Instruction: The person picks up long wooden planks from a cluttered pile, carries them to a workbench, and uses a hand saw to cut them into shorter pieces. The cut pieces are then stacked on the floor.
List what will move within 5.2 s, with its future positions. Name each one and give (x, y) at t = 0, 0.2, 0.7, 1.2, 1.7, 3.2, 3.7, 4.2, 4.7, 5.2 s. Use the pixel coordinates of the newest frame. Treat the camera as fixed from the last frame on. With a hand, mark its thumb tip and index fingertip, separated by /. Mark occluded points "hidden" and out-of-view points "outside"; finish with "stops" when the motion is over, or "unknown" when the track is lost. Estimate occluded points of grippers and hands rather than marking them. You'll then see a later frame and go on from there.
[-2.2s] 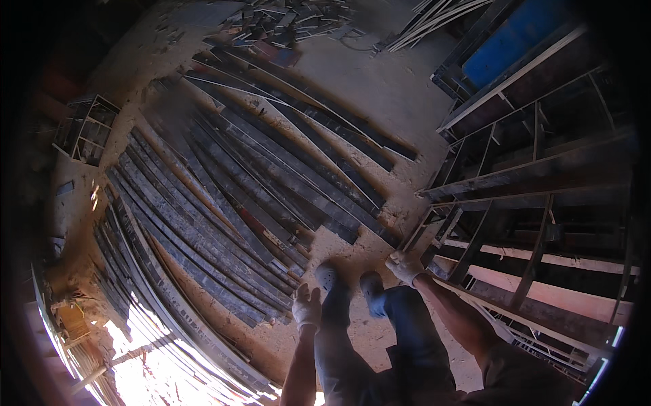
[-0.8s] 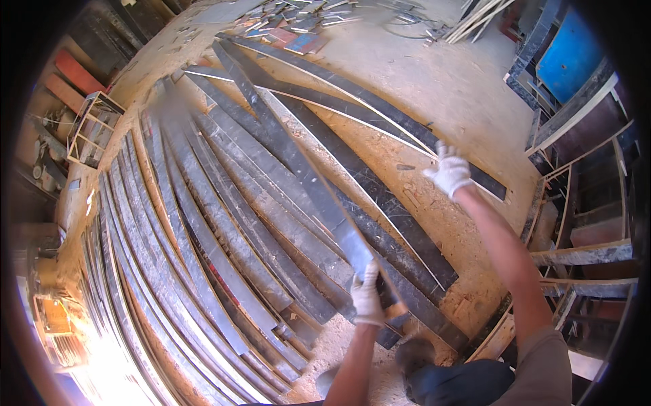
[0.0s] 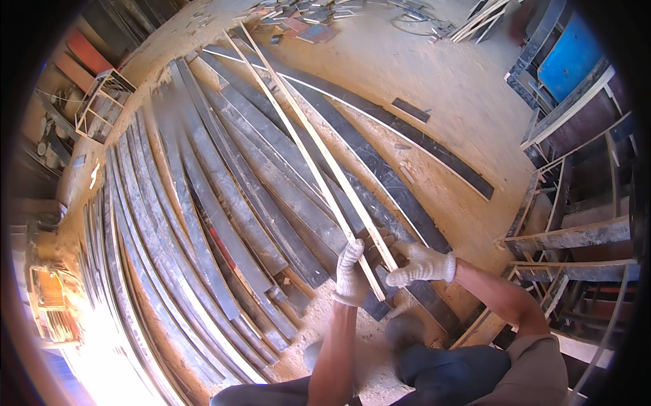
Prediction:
long dark plank: (300, 145) (303, 153) (303, 155) (297, 143) (299, 140) (397, 96) (337, 136) (298, 156) (300, 172) (298, 157)
long dark plank: (317, 140) (318, 156) (317, 141) (302, 137) (310, 133) (398, 97) (371, 131) (376, 105) (382, 153) (382, 153)
long dark plank with pale edge: (366, 108) (366, 108) (366, 108) (366, 108) (366, 108) (366, 108) (356, 137) (383, 102) (391, 147) (391, 147)
scratched black plank: (361, 150) (361, 150) (361, 150) (361, 150) (361, 150) (361, 150) (322, 156) (286, 171) (291, 185) (295, 185)
left hand: (355, 242)/(375, 229) (358, 243)/(377, 233) (358, 246)/(372, 233) (360, 245)/(371, 230) (357, 208)/(367, 208) (431, 214)/(389, 200) (371, 239)/(386, 228) (323, 286)/(362, 258) (350, 284)/(370, 255) (353, 292)/(359, 281)
right hand: (388, 280)/(376, 247) (386, 282)/(373, 238) (391, 270)/(393, 248) (375, 282)/(380, 254) (392, 307)/(400, 265) (467, 231)/(469, 225) (419, 283)/(415, 272) (472, 239)/(479, 213) (388, 215)/(390, 202) (317, 226)/(347, 213)

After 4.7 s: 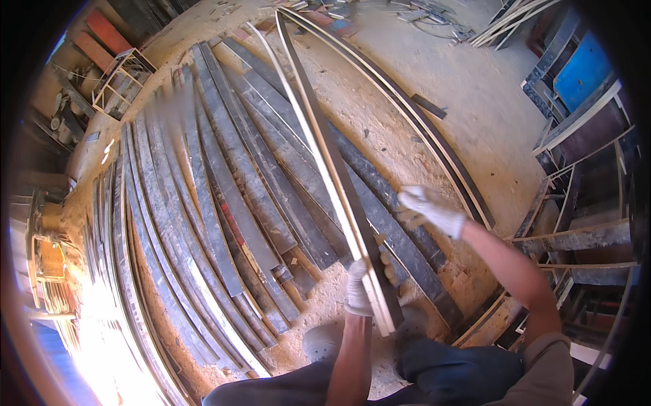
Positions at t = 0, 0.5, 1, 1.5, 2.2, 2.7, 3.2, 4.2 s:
long dark plank: (325, 147) (324, 135) (304, 186) (306, 178) (279, 174) (241, 215) (168, 262) (166, 259)
scratched black plank: (315, 157) (318, 162) (303, 191) (304, 183) (282, 186) (241, 224) (167, 264) (164, 262)
dusty dark plank: (364, 171) (364, 171) (364, 171) (354, 168) (291, 148) (263, 221) (177, 260) (174, 258)
long mottled gray plank: (371, 208) (371, 208) (371, 208) (371, 208) (371, 208) (371, 208) (371, 208) (360, 141)
left hand: (364, 261)/(384, 238) (365, 274)/(370, 265) (320, 294)/(338, 257) (333, 276)/(347, 243) (358, 296)/(319, 272) (381, 361)/(323, 358) (227, 340)/(224, 332) (225, 325)/(225, 325)
right hand: (405, 200)/(408, 191) (335, 205)/(365, 196) (401, 217)/(414, 206) (379, 234)/(389, 230) (343, 239)/(338, 252) (278, 285)/(281, 266) (345, 278)/(359, 231) (426, 228)/(438, 207)

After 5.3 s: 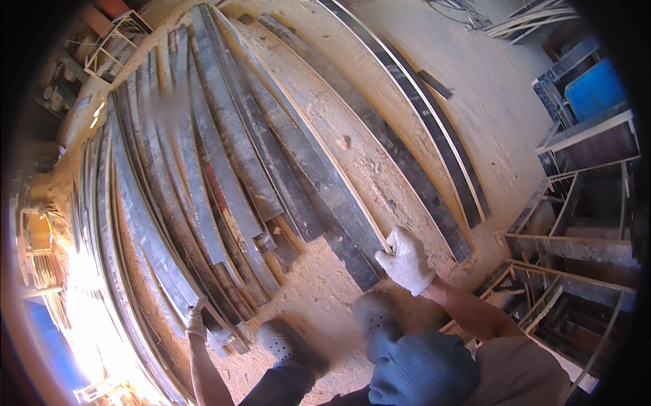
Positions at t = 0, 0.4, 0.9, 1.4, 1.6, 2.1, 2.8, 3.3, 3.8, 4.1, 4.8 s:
long dark plank: (151, 228) (147, 226) (151, 229) (153, 242) (152, 240) (150, 235) (151, 218) (154, 223) stops
scratched black plank: (148, 231) (144, 229) (148, 232) (149, 245) (149, 243) (146, 238) (147, 221) (150, 227) stops
dusty dark plank: (157, 226) (153, 225) (156, 226) (159, 239) (158, 238) (158, 230) (160, 213) (163, 220) stops
smooth gray plank: (310, 137) (333, 150) (297, 115) (307, 115) (316, 142) (303, 100) stops
dark gray plank: (262, 137) (262, 137) (262, 137) (262, 137) (262, 137) (285, 101) (298, 107) stops
stained gray plank: (239, 137) (239, 137) (239, 137) (239, 137) (239, 137) (239, 137) (232, 118) (241, 127) (236, 136) (241, 143) (241, 143)
long gray plank: hidden hidden (296, 162) (296, 162) (296, 162) (296, 162) (296, 162) (296, 162) (296, 162) (296, 162) (278, 134)
left hand: (200, 299)/(203, 299) (201, 299)/(201, 299) (205, 299)/(200, 296) (193, 299)/(200, 292) (194, 300)/(204, 285) (203, 307)/(217, 276) (212, 293)/(227, 265) stops
right hand: (383, 252)/(391, 247) (384, 250)/(391, 246) (374, 247)/(373, 242) (375, 225)/(382, 217) (361, 195)/(380, 171) (310, 206)/(312, 179) (291, 222)/(290, 203) (304, 219)/(301, 195) (287, 229)/(294, 194) (347, 252)/(366, 211) (360, 239)/(364, 230)

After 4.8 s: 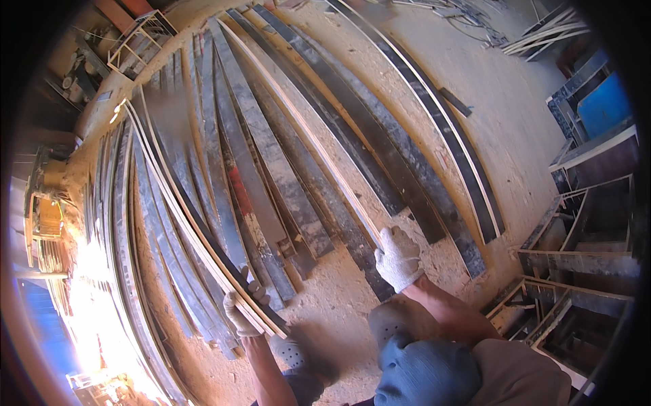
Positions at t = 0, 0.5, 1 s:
long gray plank: (315, 142) (326, 157) (329, 163)
right hand: (379, 250)/(385, 241) (377, 248)/(384, 240) (379, 226)/(372, 254)

